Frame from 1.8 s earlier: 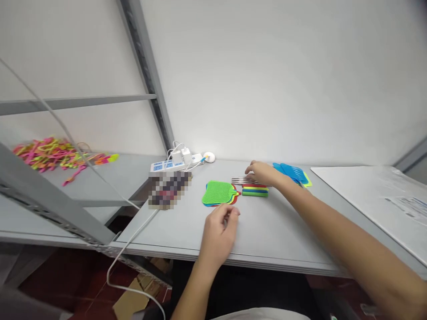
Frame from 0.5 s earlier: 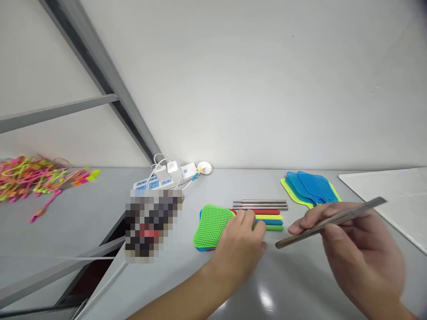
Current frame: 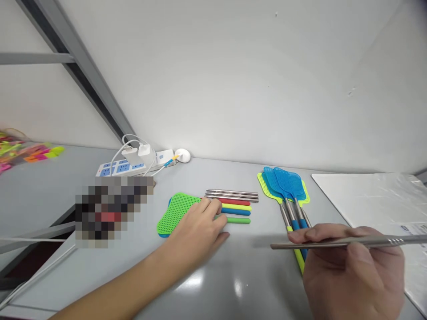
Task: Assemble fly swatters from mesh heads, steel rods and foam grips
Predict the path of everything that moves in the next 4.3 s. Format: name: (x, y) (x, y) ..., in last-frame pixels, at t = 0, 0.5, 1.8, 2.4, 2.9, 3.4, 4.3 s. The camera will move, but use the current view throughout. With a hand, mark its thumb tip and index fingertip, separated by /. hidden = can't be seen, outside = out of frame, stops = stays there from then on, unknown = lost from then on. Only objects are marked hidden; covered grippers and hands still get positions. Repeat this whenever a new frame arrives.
telescopic steel rod: (347, 243) (353, 290) (303, 267) (289, 279) (254, 257) (214, 279) hidden
green foam grip: (235, 220) (234, 229) (236, 261) (235, 254) (238, 256) (242, 258) (240, 254)
left hand: (224, 231)/(219, 229) (227, 232)/(231, 233) (252, 290)/(240, 267) (249, 271)/(240, 255) (250, 270)/(242, 257) (253, 288)/(249, 263) (244, 263)/(248, 282)
right hand: (345, 241)/(354, 232) (349, 291)/(343, 282) (275, 242)/(277, 288) (260, 241)/(249, 224) (225, 237)/(224, 215) (260, 230)/(240, 250) (239, 233)/(239, 257)

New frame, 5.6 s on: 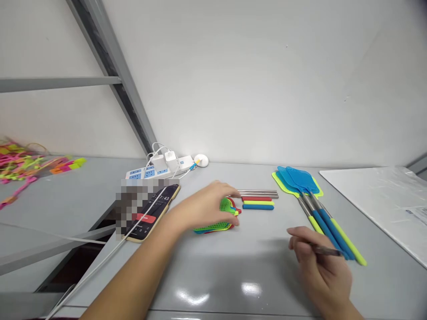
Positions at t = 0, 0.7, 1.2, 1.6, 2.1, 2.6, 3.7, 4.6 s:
telescopic steel rod: (322, 250) (258, 234) (275, 268) (340, 267) (294, 254) (268, 227) (273, 225) (258, 310)
green mesh swatter head: (220, 216) (210, 221) (229, 250) (276, 219) (256, 204) (228, 189) (228, 186) (140, 249)
left hand: (241, 226)/(244, 204) (227, 211)/(221, 203) (257, 225)/(252, 220) (238, 199)/(288, 210) (275, 217)/(275, 223) (248, 199)/(251, 214) (254, 200)/(266, 205) (172, 287)/(199, 271)
right hand: (299, 241)/(290, 236) (262, 240)/(255, 234) (267, 256)/(263, 255) (311, 247)/(305, 245) (277, 247)/(280, 255) (273, 236)/(262, 225) (277, 237)/(266, 228) outside/(275, 306)

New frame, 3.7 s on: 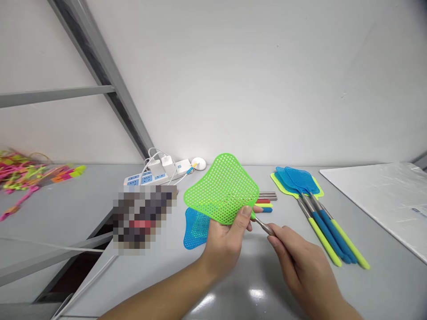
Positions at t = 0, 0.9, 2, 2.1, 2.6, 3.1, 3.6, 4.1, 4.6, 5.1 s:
telescopic steel rod: (268, 230) outside outside outside outside hidden hidden outside outside outside
green mesh swatter head: (223, 190) (100, 304) (153, 319) outside outside hidden hidden hidden hidden hidden
left hand: (247, 206)/(260, 210) (154, 304)/(185, 285) outside/(229, 318) outside outside outside unknown
right hand: (272, 243)/(262, 233) outside/(267, 319) outside outside outside unknown

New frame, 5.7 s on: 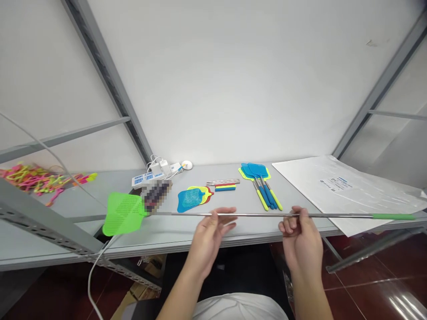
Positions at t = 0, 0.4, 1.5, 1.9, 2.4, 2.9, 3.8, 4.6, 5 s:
telescopic steel rod: (274, 215) (295, 213) (297, 240) (256, 215) (238, 222) (223, 225) (264, 183) stops
green foam grip: (394, 216) (389, 228) (377, 263) (321, 220) (269, 224) (247, 228) (268, 189) hidden hidden
green mesh swatter head: (125, 213) (159, 193) (188, 216) (142, 215) (170, 221) (173, 219) (254, 168) (258, 170) (258, 170)
left hand: (216, 210)/(230, 211) (165, 208)/(184, 202) (203, 219)/(206, 213) (150, 213)/(154, 208) (182, 219)/(193, 213) (183, 216)/(189, 211) (214, 197)/(219, 194) (219, 196)/(221, 190) (225, 199)/(224, 190)
right hand: (303, 209)/(292, 209) (317, 209)/(305, 213) (239, 227)/(233, 224) (301, 209)/(288, 210) (262, 219)/(253, 222) (242, 228)/(246, 223) (263, 185)/(265, 188) (222, 175)/(223, 179) (219, 178)/(220, 181)

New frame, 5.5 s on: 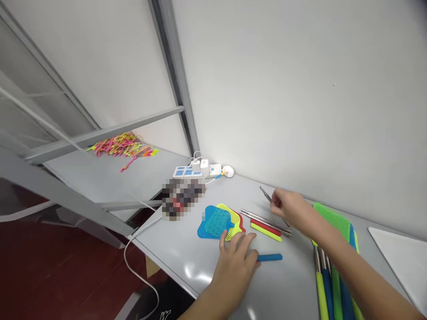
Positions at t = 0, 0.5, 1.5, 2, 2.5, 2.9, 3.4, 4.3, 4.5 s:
telescopic steel rod: (266, 195) (269, 207) (283, 260) (266, 310) outside outside (170, 260) (210, 237) (237, 248)
blue foam grip: (267, 258) (216, 280) (229, 263) (230, 291) (168, 316) (178, 308) (164, 276) (207, 251) (210, 255)
blue mesh swatter head: (215, 222) (215, 222) (215, 222) (215, 222) (215, 222) (215, 222) (209, 226) (249, 230) (302, 249)
left hand: (258, 260)/(258, 259) (206, 248)/(212, 258) (230, 269)/(237, 266) (231, 309)/(234, 290) (129, 266)/(174, 282) (157, 272)/(184, 280) (157, 277)/(169, 273) (199, 249)/(208, 251) (223, 254)/(231, 258)

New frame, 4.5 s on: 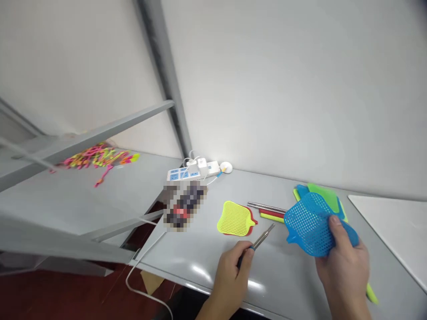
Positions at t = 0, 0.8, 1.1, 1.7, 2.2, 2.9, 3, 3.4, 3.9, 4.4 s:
telescopic steel rod: (260, 240) (270, 253) (269, 254) (271, 252) (276, 253) (305, 266) (304, 266) (292, 255) (298, 257) (273, 240)
blue foam grip: (231, 255) (249, 265) (248, 265) (248, 266) hidden hidden hidden (227, 249) (225, 243) (208, 262)
blue mesh swatter head: (318, 226) (321, 233) (319, 232) (319, 234) (322, 226) (364, 242) (361, 246) (393, 267) outside (364, 222)
left hand: (250, 249)/(256, 252) (262, 262)/(265, 259) (260, 261)/(264, 258) (261, 261)/(264, 260) (268, 259)/(272, 261) (296, 265)/(299, 286) (301, 271)/(305, 287) (278, 254)/(272, 263) (275, 254)/(277, 253) (258, 251)/(263, 242)
right hand: (330, 216)/(325, 215) (345, 231)/(333, 227) (342, 228)/(330, 221) (339, 232)/(335, 245) (320, 232)/(318, 248) (330, 255)/(324, 259) (326, 258)/(316, 257) (346, 259)/(339, 258) (330, 262)/(316, 256) (379, 253)/(361, 261)

